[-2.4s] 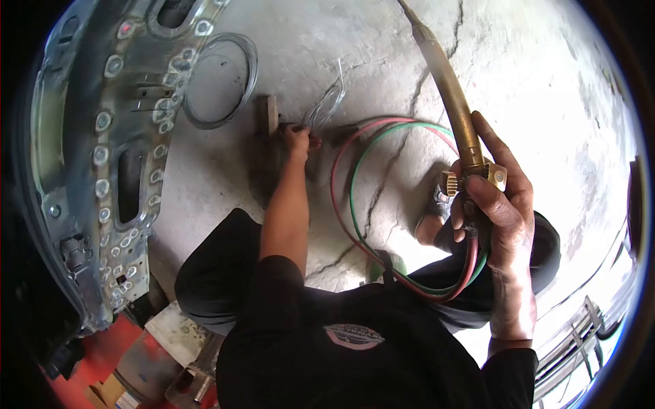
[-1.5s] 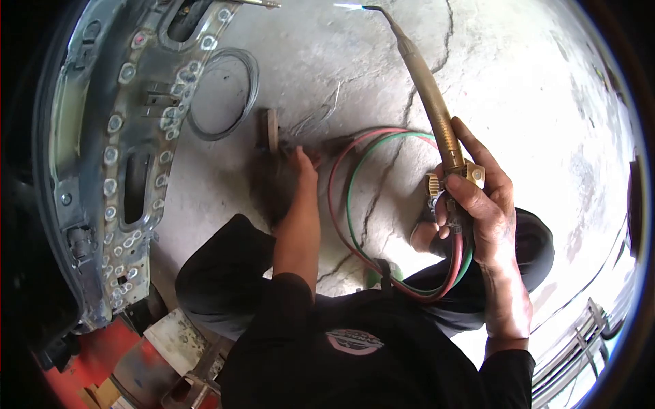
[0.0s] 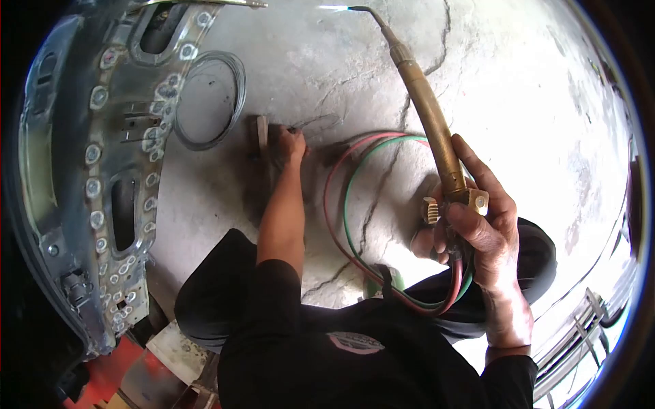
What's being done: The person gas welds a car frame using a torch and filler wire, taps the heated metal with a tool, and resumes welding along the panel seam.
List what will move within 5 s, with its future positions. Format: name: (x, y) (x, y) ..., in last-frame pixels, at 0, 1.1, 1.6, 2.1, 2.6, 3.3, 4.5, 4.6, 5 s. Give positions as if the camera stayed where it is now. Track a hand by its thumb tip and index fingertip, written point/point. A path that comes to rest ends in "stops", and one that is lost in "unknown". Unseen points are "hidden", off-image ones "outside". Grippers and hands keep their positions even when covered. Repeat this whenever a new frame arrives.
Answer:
brass gas welding torch: (435, 128) (460, 162) (478, 143) (479, 159) (473, 169) (277, 231) (188, 148) stops
thin filler wire piece: (317, 119) (320, 142) (293, 132) (201, 54) (209, 101) (170, 160) (141, 124) (140, 122) (135, 126)
left hand: (300, 129)/(292, 128) (295, 142)/(296, 141) (242, 135)/(254, 131) (233, 92)/(223, 76) (253, 124)/(248, 120) (173, 214)/(172, 200) (147, 202)/(144, 187) (147, 202)/(142, 186) (142, 202)/(136, 187)
right hand: (454, 210)/(453, 146) (467, 231)/(464, 159) (484, 240)/(484, 160) (484, 248)/(484, 164) (480, 259)/(477, 170) (363, 324)/(342, 221) (250, 228)/(228, 157) (253, 229)/(228, 157) (259, 236)/(229, 158)

